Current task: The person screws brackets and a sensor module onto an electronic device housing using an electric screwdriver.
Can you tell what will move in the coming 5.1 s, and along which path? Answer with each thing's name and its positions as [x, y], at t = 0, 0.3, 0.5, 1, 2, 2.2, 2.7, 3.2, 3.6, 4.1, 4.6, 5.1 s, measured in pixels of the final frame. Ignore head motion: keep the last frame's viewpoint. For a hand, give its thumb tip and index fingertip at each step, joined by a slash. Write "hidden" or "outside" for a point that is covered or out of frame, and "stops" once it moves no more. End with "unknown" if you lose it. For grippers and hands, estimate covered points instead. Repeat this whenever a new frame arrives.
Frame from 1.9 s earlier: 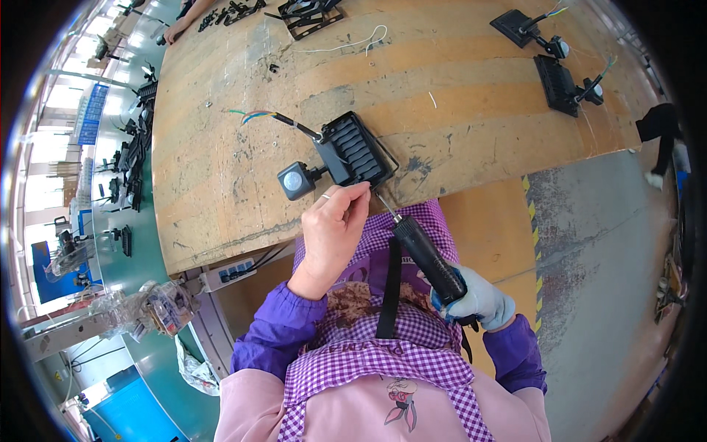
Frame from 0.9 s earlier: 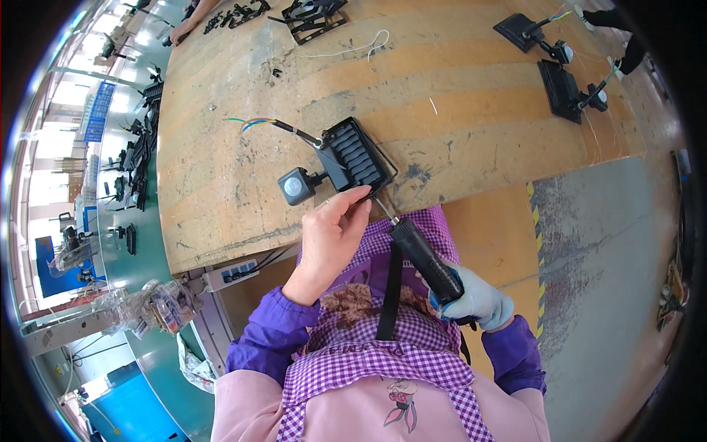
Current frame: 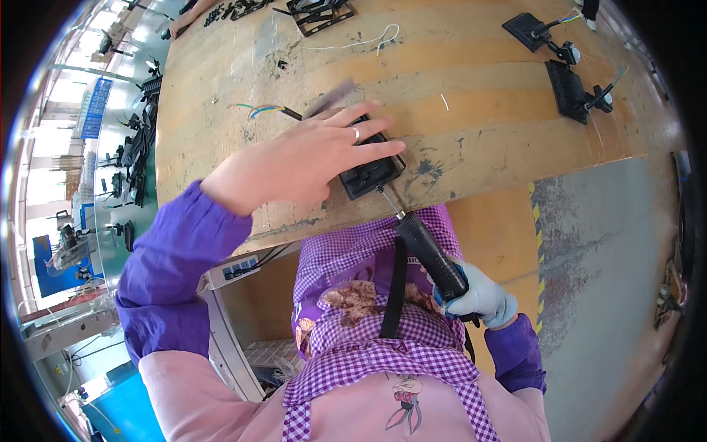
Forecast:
black electric screwdriver: [431, 256] [430, 255] [431, 255] [429, 256] [422, 261] [422, 264] [416, 270] [417, 273] [416, 270] [417, 265] stops
left hand: [325, 178]/[400, 145] [335, 177]/[408, 156] [340, 183]/[408, 165] [342, 189]/[402, 168] [343, 187]/[397, 166] [343, 188]/[399, 166] [342, 193]/[400, 168] [343, 194]/[398, 167] [342, 192]/[400, 161] [340, 188]/[400, 162] [338, 190]/[394, 168] [339, 190]/[396, 167]
right hand: [446, 315]/[430, 273] [445, 316]/[427, 273] [447, 315]/[429, 272] [444, 316]/[427, 272] [437, 324]/[419, 280] [436, 325]/[416, 285] [427, 336]/[407, 292] [423, 338]/[409, 294] [421, 337]/[409, 284] [428, 329]/[415, 285] [435, 321]/[422, 284] [436, 323]/[419, 282]

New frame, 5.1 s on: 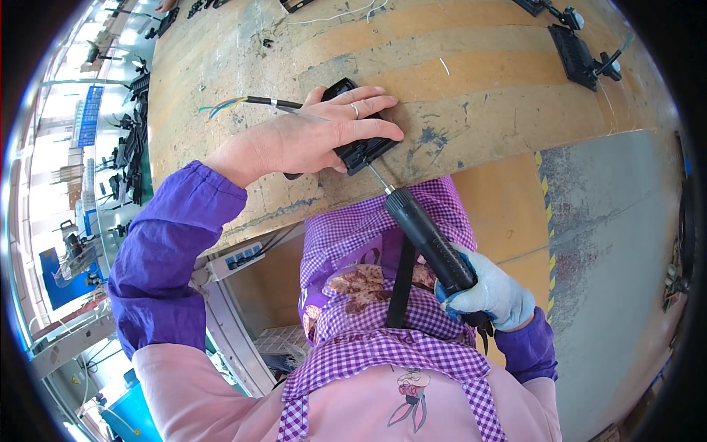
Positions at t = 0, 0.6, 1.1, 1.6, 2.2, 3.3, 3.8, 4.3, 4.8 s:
black electric screwdriver: [430, 240] [430, 240] [428, 242] [427, 245] [430, 236] [439, 226] [445, 224] [445, 228] [441, 231]
left hand: [336, 167]/[396, 138] [338, 168]/[398, 137] [339, 165]/[398, 135] [339, 169]/[401, 127] [339, 166]/[402, 122] [338, 165]/[400, 125] [342, 164]/[398, 134] [344, 157]/[404, 130] [345, 158]/[399, 134]
right hand: [448, 307]/[428, 262] [447, 307]/[429, 270] [445, 311]/[426, 271] [441, 311]/[425, 267] [445, 304]/[428, 258] [463, 290]/[444, 246] [471, 289]/[452, 247] [465, 296]/[449, 251] [456, 299]/[446, 248]

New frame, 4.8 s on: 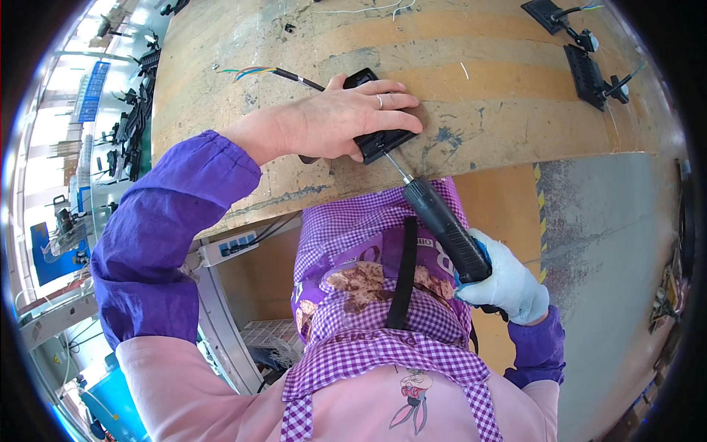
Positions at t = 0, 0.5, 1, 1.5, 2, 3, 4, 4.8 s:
black electric screwdriver: [446, 230] [446, 230] [441, 229] [435, 226] [434, 227] [429, 228] [426, 231] [425, 233]
black floodlight housing with sensor: [372, 117] [372, 117] [372, 116] [367, 110] [367, 110] [358, 122] stops
left hand: [356, 149]/[414, 130] [356, 153]/[411, 123] [355, 155]/[411, 121] [372, 171]/[389, 139] [375, 170]/[379, 143] [319, 134]/[386, 103] [325, 143]/[389, 116] [327, 141]/[390, 115]
right hand: [457, 297]/[449, 248] [456, 299]/[446, 249] [452, 294]/[439, 248] [448, 292]/[433, 240] [445, 288]/[429, 239] [446, 290]/[427, 240] [441, 292]/[427, 249] [441, 298]/[423, 247]

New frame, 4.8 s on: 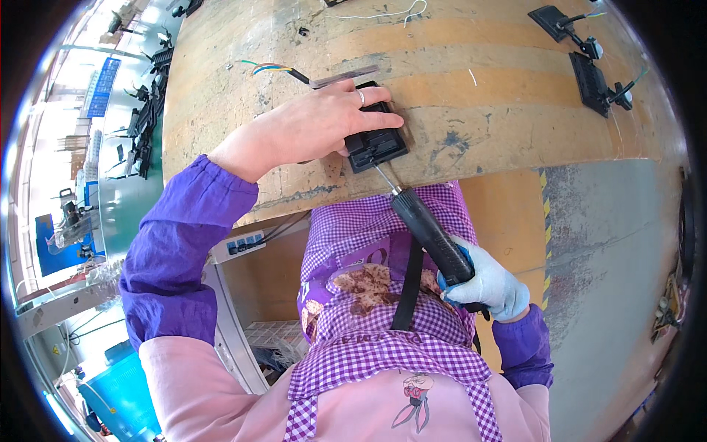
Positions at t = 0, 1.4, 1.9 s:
black electric screwdriver: [432, 236] [427, 249] [420, 254]
left hand: [339, 143]/[400, 120] [348, 141]/[405, 123] [354, 154]/[405, 129]
right hand: [447, 300]/[430, 250] [429, 321]/[422, 265] [416, 323]/[408, 277]

